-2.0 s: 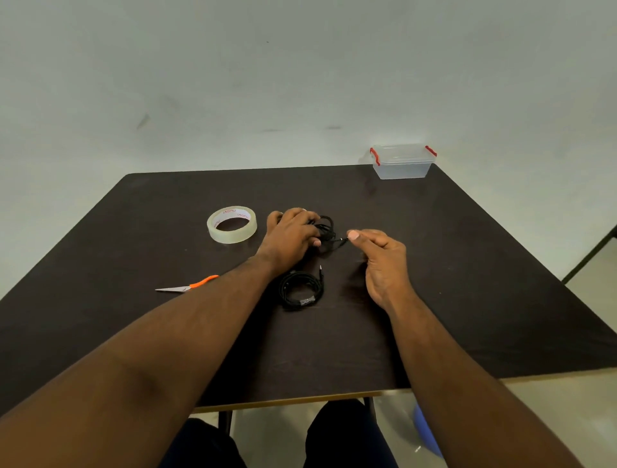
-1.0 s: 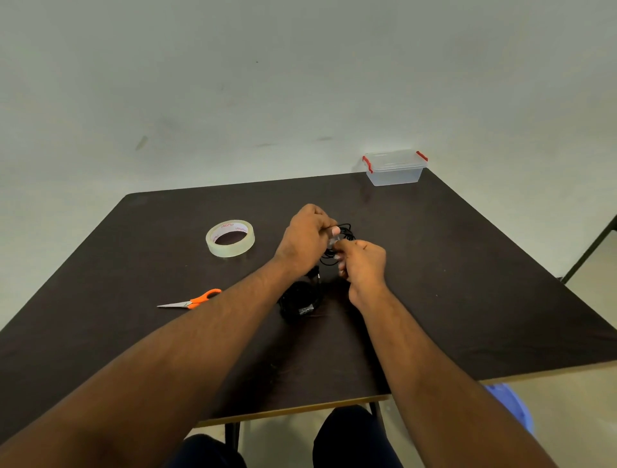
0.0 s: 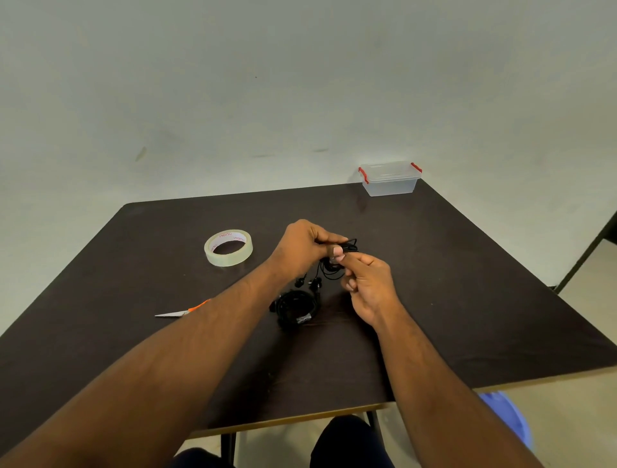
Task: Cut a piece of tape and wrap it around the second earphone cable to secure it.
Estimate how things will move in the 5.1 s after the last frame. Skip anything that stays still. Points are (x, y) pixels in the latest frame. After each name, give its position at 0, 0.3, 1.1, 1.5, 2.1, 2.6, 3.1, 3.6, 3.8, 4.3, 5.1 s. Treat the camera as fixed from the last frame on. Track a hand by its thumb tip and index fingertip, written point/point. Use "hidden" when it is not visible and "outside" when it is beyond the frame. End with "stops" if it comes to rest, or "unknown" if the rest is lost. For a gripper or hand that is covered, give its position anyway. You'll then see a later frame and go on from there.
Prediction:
coiled black earphones: (338, 260) (335, 259) (330, 264) (316, 265) (310, 276) (316, 275) (310, 274) (309, 271) (311, 270) (311, 272) (315, 275)
small piece of clear tape: hidden hidden hidden (315, 261) (308, 245) (305, 238) (305, 239) hidden hidden hidden (313, 248)
left hand: (341, 250)/(344, 238) (334, 245)/(339, 207) (323, 253)/(328, 205) (306, 253)/(310, 201) (308, 263)/(320, 194) (312, 248)/(296, 208) (310, 246)/(298, 220) (301, 250)/(303, 247) (306, 248)/(307, 257) (307, 257)/(309, 263) (310, 249)/(313, 251)
right hand: (335, 254)/(336, 259) (334, 254)/(332, 257) (336, 249)/(334, 260) (349, 243)/(340, 250) (309, 261)/(303, 252) (308, 260)/(324, 231) (311, 263)/(316, 241) (307, 259)/(306, 245) (308, 257)/(308, 247) (313, 257)/(308, 250) (313, 257)/(312, 248)

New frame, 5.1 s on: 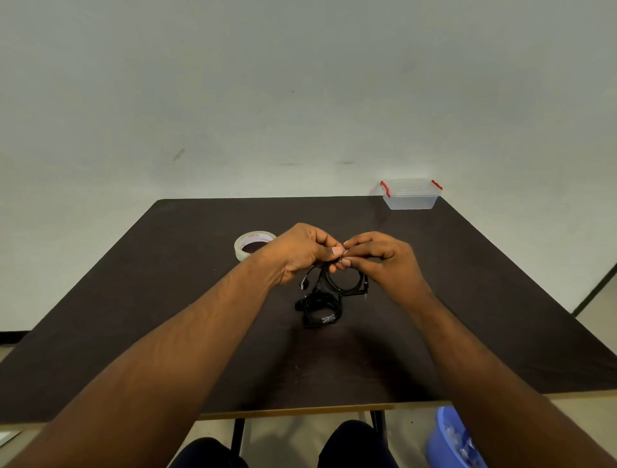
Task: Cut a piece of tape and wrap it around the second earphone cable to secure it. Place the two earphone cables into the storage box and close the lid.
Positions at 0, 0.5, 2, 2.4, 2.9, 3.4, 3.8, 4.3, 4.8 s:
coiled black earphones: (344, 278) (344, 282) (340, 269) (340, 260) (333, 249) (320, 277) (321, 275) stops
left hand: (341, 253)/(344, 255) (345, 266)/(348, 241) (342, 255)/(342, 260) (340, 245)/(341, 256) (331, 245)/(328, 245) (310, 278)/(325, 278) (309, 258)/(320, 244) (363, 241)/(354, 218) (373, 240)/(376, 207)
right hand: (344, 261)/(344, 253) (351, 263)/(353, 262) (343, 254)/(348, 244) (345, 247)/(345, 243) (339, 256)/(342, 251) (333, 278)/(332, 281) (352, 260)/(344, 262) (391, 228)/(387, 223) (399, 208)/(394, 183)

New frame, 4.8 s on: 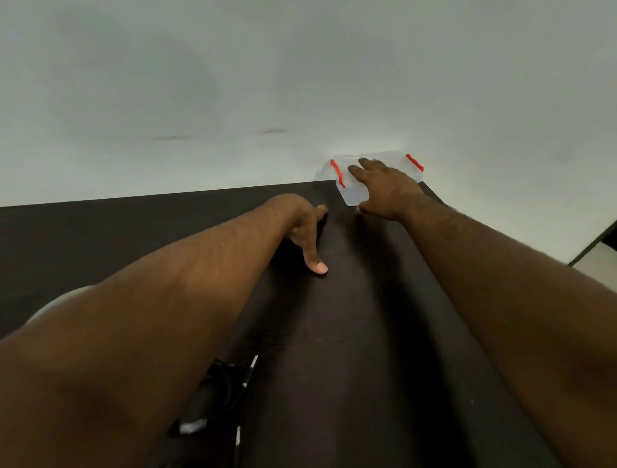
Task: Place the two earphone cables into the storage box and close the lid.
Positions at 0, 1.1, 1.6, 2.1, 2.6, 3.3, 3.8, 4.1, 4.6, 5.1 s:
coiled black earphones: (222, 388) (222, 388) (222, 388) (214, 395) (205, 402) (152, 381) hidden outside outside outside
coiled black earphones: outside outside outside outside outside outside (204, 459) outside outside outside
clear plastic box with red latches: (374, 185) outside outside outside stops
clear plastic lid: (376, 168) hidden hidden hidden (325, 330) (304, 460) (304, 460) (304, 460) (304, 460) (312, 356)

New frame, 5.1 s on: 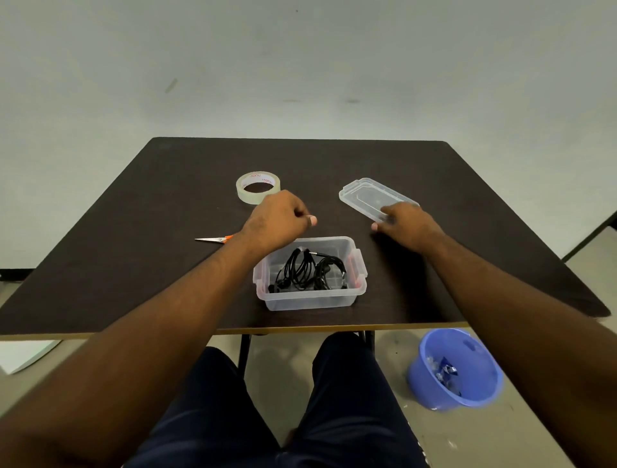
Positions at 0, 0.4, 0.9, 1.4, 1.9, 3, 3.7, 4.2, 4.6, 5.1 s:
coiled black earphones: (299, 269) (299, 269) (299, 269) (299, 269) (299, 269) (344, 185) hidden hidden hidden hidden
coiled black earphones: (329, 273) (329, 273) (329, 273) (329, 273) (329, 273) (369, 188) hidden hidden hidden hidden
clear plastic box with red latches: (309, 275) (309, 275) (309, 275) (309, 275) (309, 275) (353, 199) (427, 140) stops
clear plastic lid: (377, 201) (345, 182) (309, 259) (312, 265) (311, 266) (354, 187) (429, 130) stops
orange-handled scissors: (224, 239) (224, 239) (224, 239) (224, 239) (224, 239) (224, 239) (224, 239) (224, 239) (224, 239) (182, 209)
left hand: (315, 216)/(308, 226) (315, 187)/(311, 149) (263, 212)/(265, 224) (268, 225)/(267, 247) (271, 231)/(269, 220) (317, 177)/(321, 177) (415, 137)/(409, 130) (402, 162)/(392, 150) (356, 212)/(353, 195) (260, 241)/(246, 232)
right hand: (376, 225)/(386, 219) (379, 175)/(374, 182) (317, 221)/(334, 231) (318, 229)/(338, 249) (316, 234)/(349, 248) (367, 217)/(380, 180) (441, 141)/(458, 122) (441, 161)/(473, 135) (365, 215)/(365, 192) (265, 220)/(260, 195)

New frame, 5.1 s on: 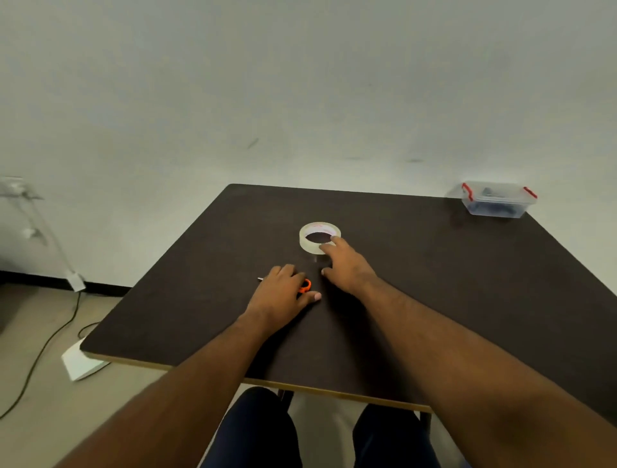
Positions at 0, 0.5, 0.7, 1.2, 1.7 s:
orange-handled scissors: (293, 284) (306, 274) (332, 266) (466, 248) (496, 239)
roll of clear tape: (319, 237) (328, 242) (361, 242) (519, 241) (528, 237)
left hand: (320, 292)/(306, 281) (316, 284)/(318, 277) (343, 281)/(344, 268) (476, 260)/(475, 247) (509, 250)/(499, 244)
right hand: (325, 271)/(322, 245) (340, 248)/(335, 251) (373, 251)/(370, 253) (529, 254)/(529, 250) (539, 248)/(535, 239)

